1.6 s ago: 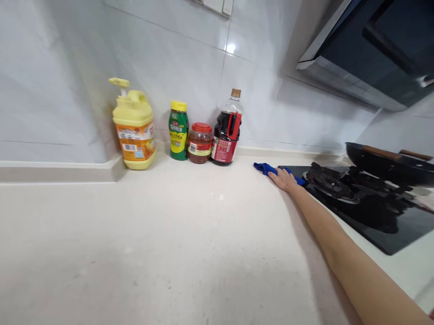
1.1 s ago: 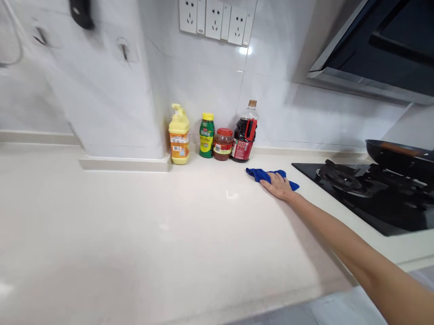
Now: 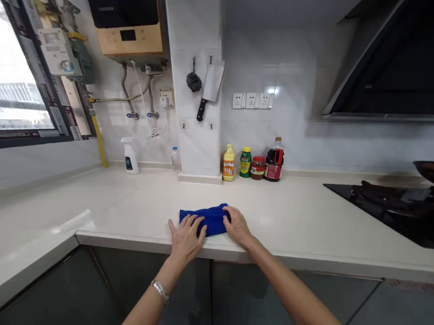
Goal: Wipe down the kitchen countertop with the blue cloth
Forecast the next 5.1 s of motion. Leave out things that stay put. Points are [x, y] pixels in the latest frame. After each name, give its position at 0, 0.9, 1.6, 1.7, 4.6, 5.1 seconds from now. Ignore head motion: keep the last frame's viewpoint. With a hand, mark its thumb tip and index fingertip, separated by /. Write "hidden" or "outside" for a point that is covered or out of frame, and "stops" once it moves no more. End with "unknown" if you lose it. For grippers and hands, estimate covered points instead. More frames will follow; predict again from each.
blue cloth: [206, 219] [121, 226] [94, 224] [84, 230] hidden hidden
left hand: [204, 225]/[204, 217] [136, 228]/[135, 219] [112, 221]/[106, 215] [101, 228]/[98, 221] unknown
right hand: [228, 215]/[223, 208] [219, 228]/[215, 231] [198, 223]/[197, 228] [199, 223]/[198, 228] [202, 227]/[203, 230] unknown

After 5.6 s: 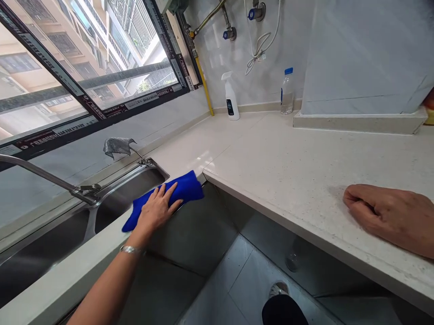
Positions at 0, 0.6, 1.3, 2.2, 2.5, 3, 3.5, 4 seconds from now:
blue cloth: [165, 197] [191, 176] [258, 194] outside hidden outside [260, 186] [313, 205]
left hand: [181, 200]/[175, 183] [206, 182]/[205, 164] [260, 214]/[277, 189] outside unknown
right hand: [352, 205]/[357, 211] [354, 202]/[355, 210] [347, 195]/[345, 204] outside unknown

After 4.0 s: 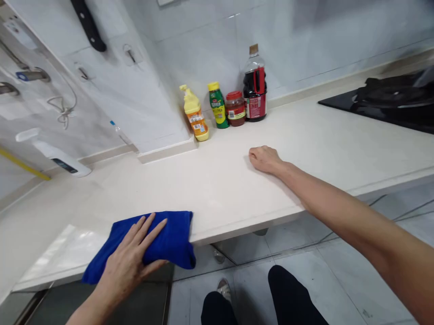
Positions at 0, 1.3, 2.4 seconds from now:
blue cloth: [144, 242] [315, 189] [191, 225]
left hand: [167, 255]/[164, 222] [339, 203]/[331, 182] [214, 242]/[208, 211]
right hand: [253, 157]/[251, 161] [341, 189]/[323, 181] [199, 222]/[199, 215]

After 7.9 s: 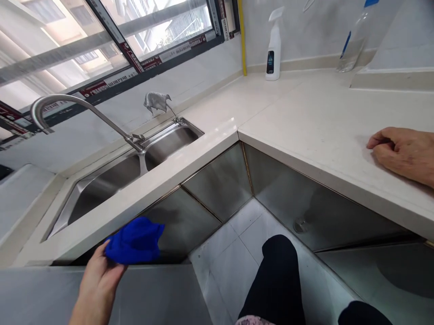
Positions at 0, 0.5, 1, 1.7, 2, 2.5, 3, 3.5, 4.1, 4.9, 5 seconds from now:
blue cloth: [134, 241] [123, 198] [186, 149] [326, 121] [336, 127] [365, 141] [385, 151] [391, 126] [400, 96] [400, 103] [404, 109]
left hand: [117, 235]/[123, 229] [138, 184]/[139, 190] [201, 150]/[200, 153] [328, 134]/[334, 133] [333, 139]/[360, 129] [353, 146]/[354, 135] [394, 160]/[380, 138] [407, 127]/[394, 115] [406, 97]/[402, 89] [413, 107]/[398, 97] [419, 114]/[400, 103]
right hand: [383, 148]/[370, 147] [377, 148]/[365, 149] [360, 142]/[354, 148] [411, 117]/[396, 113] [399, 124]/[380, 124] outside/[425, 152] [422, 168]/[404, 147] unknown

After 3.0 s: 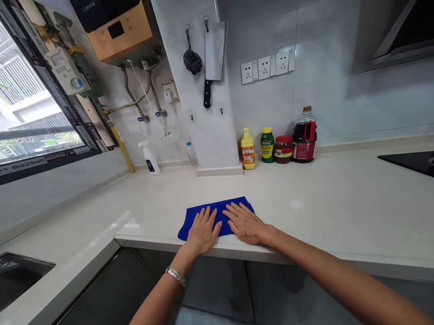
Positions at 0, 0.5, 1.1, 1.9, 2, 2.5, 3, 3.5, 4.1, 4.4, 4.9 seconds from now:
blue cloth: [217, 218] [218, 200] [218, 182] [218, 187] [219, 190] [238, 215] [259, 221] [283, 194] [279, 175] [275, 170] [273, 170]
left hand: [221, 222]/[215, 209] [221, 200]/[218, 193] [220, 183]/[219, 178] [221, 188]/[218, 183] [223, 192]/[219, 186] [244, 217]/[236, 205] [273, 229]/[259, 211] [296, 197]/[283, 187] [287, 177]/[279, 171] [282, 170]/[276, 166] [281, 170]/[274, 166]

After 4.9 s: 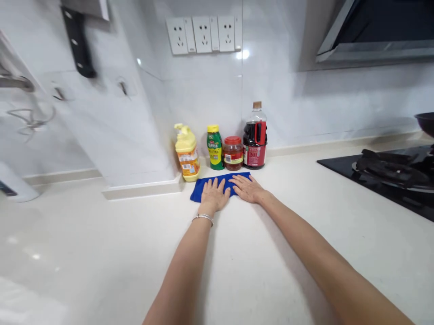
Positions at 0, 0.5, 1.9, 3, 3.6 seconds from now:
blue cloth: [220, 186] [233, 215] [390, 260] [329, 187] [297, 174]
left hand: [229, 188]/[223, 180] [244, 221]/[233, 205] outside/[390, 280] [224, 248]/[228, 248] [225, 248]/[231, 255]
right hand: [233, 187]/[230, 181] [250, 221]/[242, 206] outside/[388, 246] [316, 183]/[322, 175] [290, 173]/[291, 166]

